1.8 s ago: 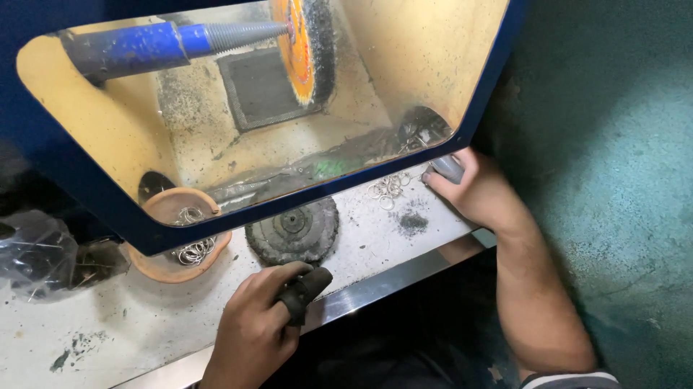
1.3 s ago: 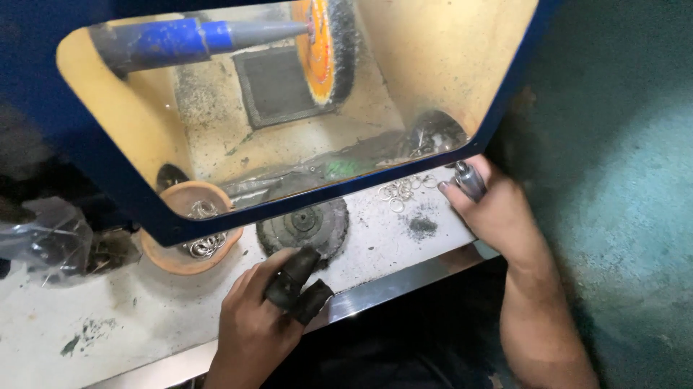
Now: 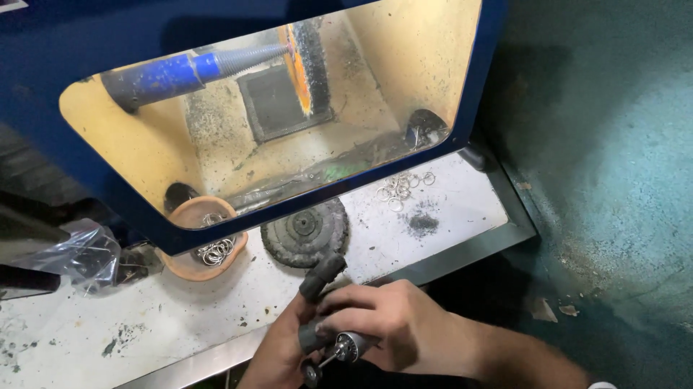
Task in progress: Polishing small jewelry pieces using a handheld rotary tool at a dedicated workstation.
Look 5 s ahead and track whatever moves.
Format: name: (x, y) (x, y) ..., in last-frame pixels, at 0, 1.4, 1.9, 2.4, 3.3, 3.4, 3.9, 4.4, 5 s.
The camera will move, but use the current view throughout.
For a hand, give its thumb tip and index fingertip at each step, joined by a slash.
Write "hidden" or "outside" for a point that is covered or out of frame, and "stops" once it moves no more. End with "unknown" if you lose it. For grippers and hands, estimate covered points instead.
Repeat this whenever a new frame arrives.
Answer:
grey handheld rotary tool: (351, 346) (396, 213) (341, 222) (346, 215) (387, 212) (396, 205) (393, 193) (409, 195) (377, 239)
left hand: (336, 324)/(337, 265) (283, 289)/(280, 248) (296, 296)/(285, 253) (311, 293)/(304, 260) (336, 265)/(315, 254) (338, 268)/(315, 254) (333, 268)/(314, 257) (328, 264)/(316, 254) (317, 264)/(317, 255)
right hand: (337, 345)/(321, 328) (383, 230)/(376, 212) (341, 246)/(323, 212) (333, 248)/(341, 209) (369, 219)/(385, 196) (380, 211)/(395, 192) (376, 196)/(386, 177) (391, 203)/(408, 175) (361, 248)/(368, 230)

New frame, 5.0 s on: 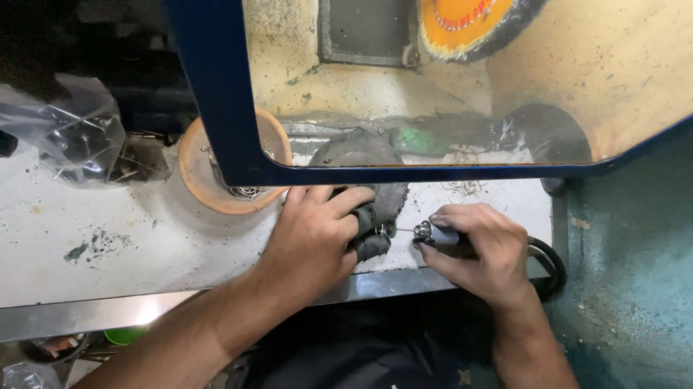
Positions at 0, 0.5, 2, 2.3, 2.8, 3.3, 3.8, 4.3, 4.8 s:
grey handheld rotary tool: (442, 234) (430, 232) (429, 233) (431, 233) (430, 231) (428, 232) (424, 234) (427, 234) (434, 229)
left hand: (361, 237)/(364, 226) (380, 243)/(363, 227) (377, 241)/(356, 234) (383, 244)/(366, 228) (365, 240)/(355, 234) (373, 241)/(355, 235) (382, 242)/(361, 232) (371, 244)/(352, 238) (361, 245)/(354, 239)
right hand: (415, 236)/(436, 222) (406, 236)/(426, 221) (406, 240)/(423, 221) (406, 241)/(425, 221) (407, 239)/(425, 220) (403, 241)/(424, 221) (402, 243)/(420, 220) (402, 244)/(422, 220) (409, 238)/(428, 217)

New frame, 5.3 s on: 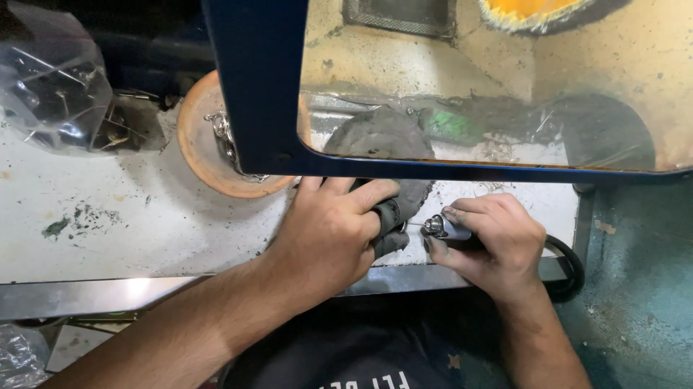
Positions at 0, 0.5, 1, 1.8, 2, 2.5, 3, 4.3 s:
grey handheld rotary tool: (454, 228) (457, 228) (454, 228) (453, 228) (452, 228) (448, 231) (507, 235) (508, 230)
left hand: (375, 237)/(370, 234) (379, 236)/(377, 230) (359, 241)/(366, 235) (395, 234)/(389, 216) (393, 235)/(376, 226) (400, 238)/(378, 222) (401, 240)/(376, 224) (424, 237)/(413, 198)
right hand: (425, 239)/(447, 216) (428, 236)/(453, 215) (425, 238)/(449, 217) (425, 237)/(448, 214) (424, 237)/(446, 214) (422, 238)/(445, 217) (481, 235)/(517, 227) (487, 229)/(519, 224)

